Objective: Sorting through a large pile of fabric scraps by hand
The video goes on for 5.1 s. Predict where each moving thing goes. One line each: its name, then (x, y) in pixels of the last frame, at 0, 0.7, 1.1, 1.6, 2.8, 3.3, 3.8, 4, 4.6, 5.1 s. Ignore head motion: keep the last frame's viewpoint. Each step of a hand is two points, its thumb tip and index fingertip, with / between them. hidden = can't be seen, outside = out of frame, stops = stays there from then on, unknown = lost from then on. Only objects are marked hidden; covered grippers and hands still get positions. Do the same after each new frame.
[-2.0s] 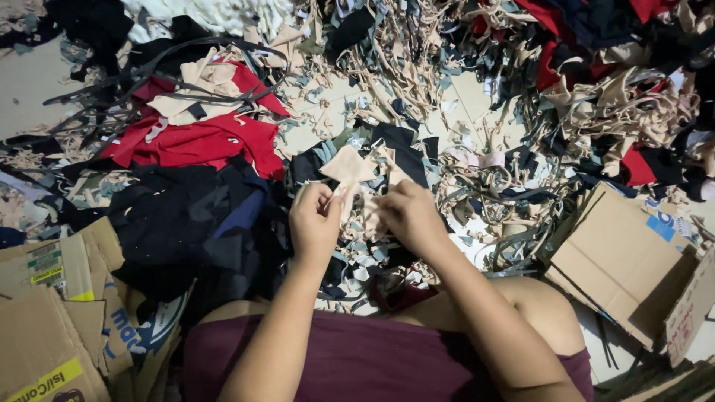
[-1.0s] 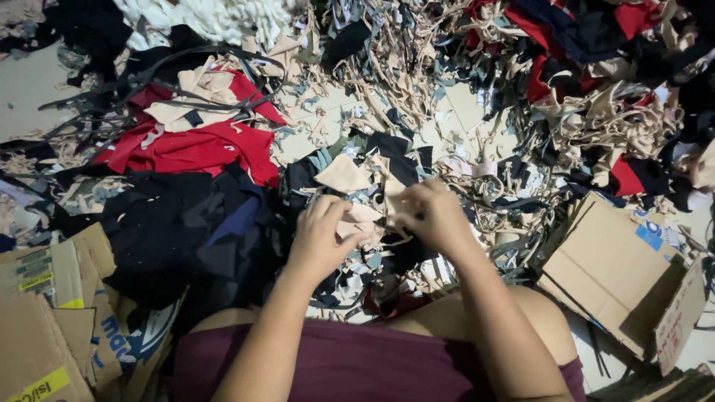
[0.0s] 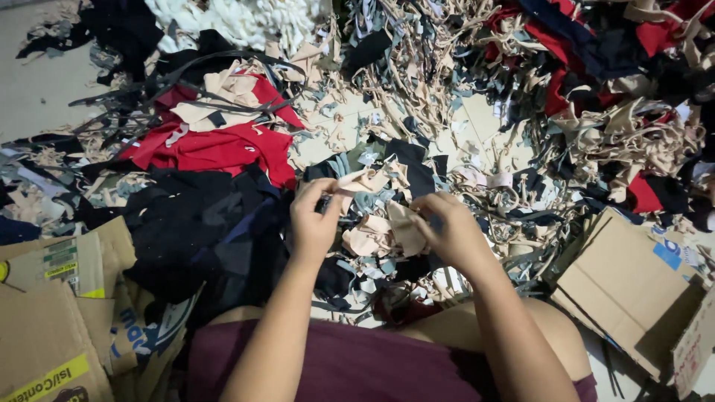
beige fabric scrap: (356, 183) (351, 194) (378, 200) (371, 193) (378, 194) (378, 205) (369, 193) (354, 188) stops
beige fabric scrap: (407, 228) (419, 207) (409, 204) (411, 202) (393, 209) hidden hidden hidden hidden hidden
left hand: (338, 192)/(340, 189) (348, 194)/(345, 180) (378, 215)/(368, 184) (361, 205)/(359, 191) (380, 207)/(374, 215) (369, 212)/(365, 207) (377, 219)/(366, 198) (364, 212)/(361, 199) (365, 210)/(354, 191) (348, 206)/(345, 190)
right hand: (412, 223)/(411, 210) (421, 208)/(416, 193) (415, 202)/(418, 197) (430, 187)/(433, 186) (402, 204)/(403, 209) (402, 198)/(404, 184) (389, 206)/(387, 192) (376, 222)/(371, 206) (377, 217)/(381, 189) (382, 225)/(377, 216)

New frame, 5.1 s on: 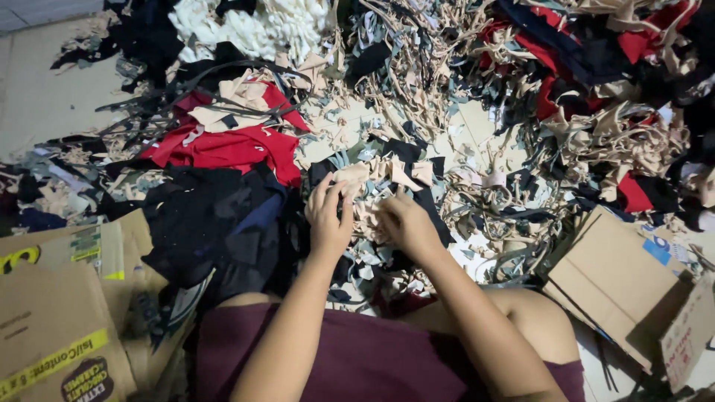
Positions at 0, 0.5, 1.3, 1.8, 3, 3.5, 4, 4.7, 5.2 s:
crumpled beige fabric scrap: (368, 218) (371, 211) (369, 212) (380, 215) (382, 208) (375, 208) (379, 215) stops
left hand: (348, 199)/(346, 184) (361, 233)/(354, 223) (360, 246)/(353, 229) (347, 220)/(345, 223) (359, 227)/(355, 225) (361, 226)/(363, 221) (346, 223)/(348, 217) (369, 237)/(368, 218) (371, 242)/(375, 233)
right hand: (380, 217)/(376, 209) (377, 228)/(377, 215) (375, 230)/(377, 217) (413, 213)/(410, 198) (404, 204)/(405, 202) (373, 224)/(373, 221) (406, 207)/(405, 199) (386, 241)/(386, 218) (417, 233)/(414, 215)

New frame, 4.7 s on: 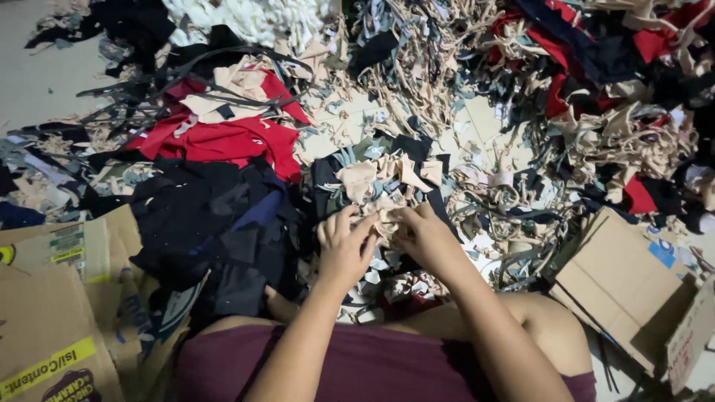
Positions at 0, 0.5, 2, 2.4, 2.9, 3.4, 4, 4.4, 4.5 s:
left hand: (374, 238)/(374, 218) (377, 244)/(381, 235) (375, 237)/(376, 219) (374, 233)/(371, 212) (374, 219)/(365, 186) (373, 212)/(360, 179) (371, 215)/(362, 181) (386, 222)/(377, 188) (387, 222)/(377, 187)
right hand: (392, 243)/(392, 218) (425, 235)/(422, 215) (419, 227)/(407, 217) (408, 209)/(397, 191) (382, 221)/(391, 180) (374, 221)/(387, 182) (380, 216)/(387, 180) (383, 215)/(387, 180) (387, 212)/(393, 179)

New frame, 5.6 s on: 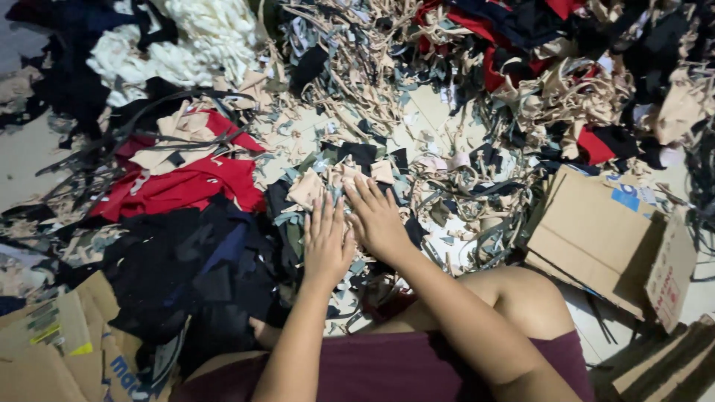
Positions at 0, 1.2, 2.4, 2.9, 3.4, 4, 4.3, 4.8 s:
tapered black fabric strip: hidden hidden hidden (231, 256) (236, 250) (340, 237) (349, 200) (339, 161)
left hand: (352, 232)/(341, 201) (336, 226)/(314, 195) (298, 239)/(271, 205) (223, 269)/(210, 254) (225, 248)/(226, 238) (319, 245)/(315, 233) (305, 220)/(308, 210) (272, 199)/(274, 195)
right hand: (349, 216)/(345, 185) (347, 216)/(348, 184) (344, 231)/(332, 210) (233, 270)/(233, 244) (234, 240)/(235, 228) (344, 227)/(346, 210) (351, 190)/(356, 170) (365, 133)/(372, 122)

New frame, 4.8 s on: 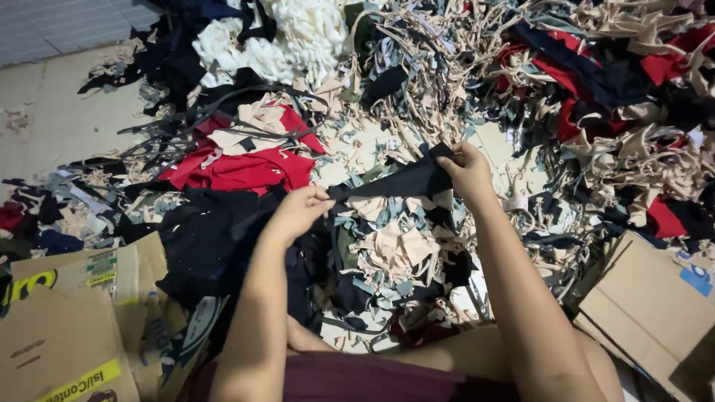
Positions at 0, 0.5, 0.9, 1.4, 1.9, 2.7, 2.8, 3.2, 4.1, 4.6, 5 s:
wide black fabric piece: hidden hidden hidden hidden (243, 256) (322, 298) (332, 286) (372, 200) (367, 241) (369, 238) (356, 254)
left hand: (330, 204)/(331, 200) (357, 190)/(334, 182) (362, 211)/(340, 184) (348, 227)/(328, 186) (230, 258)/(215, 240) (289, 254)/(342, 249) (314, 238)/(361, 243) (336, 173)/(334, 156) (348, 273)/(350, 256) (350, 279)/(351, 261) (392, 283)/(368, 241)
right hand: (435, 161)/(444, 152) (433, 167)/(440, 159) (430, 173)/(445, 154) (350, 212)/(358, 176) (253, 244)/(261, 228) (318, 260)/(310, 252) (340, 309)/(327, 300) (413, 255)/(388, 243) (411, 298)/(398, 295) (448, 283)/(437, 279) (459, 264)/(446, 261)

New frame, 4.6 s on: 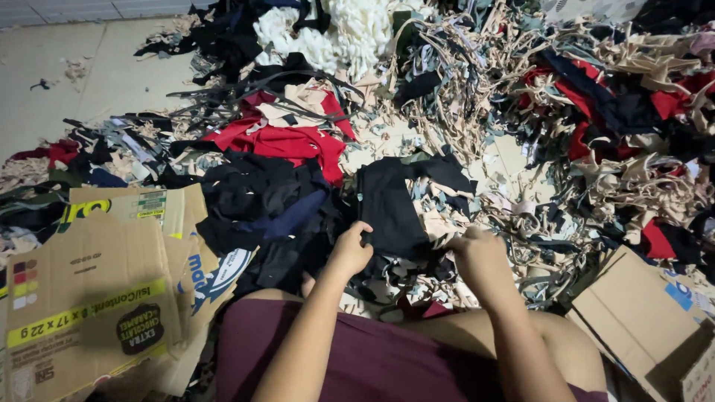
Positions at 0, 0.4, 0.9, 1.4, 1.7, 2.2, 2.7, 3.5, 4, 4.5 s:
black fabric panel: hidden hidden hidden (278, 193) (270, 209) (257, 192) (268, 193) (280, 202) (351, 203) (449, 204)
left hand: (367, 246)/(370, 232) (410, 247)/(393, 207) (420, 250)/(399, 205) (270, 216)/(256, 196) (275, 224)/(272, 221) (235, 198)/(218, 182) (238, 179)/(226, 166) (251, 210)/(221, 198) (319, 192)/(326, 202) (435, 172)/(424, 158)
right hand: (459, 257)/(448, 254) (470, 243)/(458, 240) (437, 228)/(443, 208) (292, 231)/(285, 212) (273, 191)/(262, 184) (265, 175)/(265, 168) (244, 150)/(242, 138) (292, 147)/(291, 140) (373, 185)/(367, 171) (467, 225)/(480, 206)

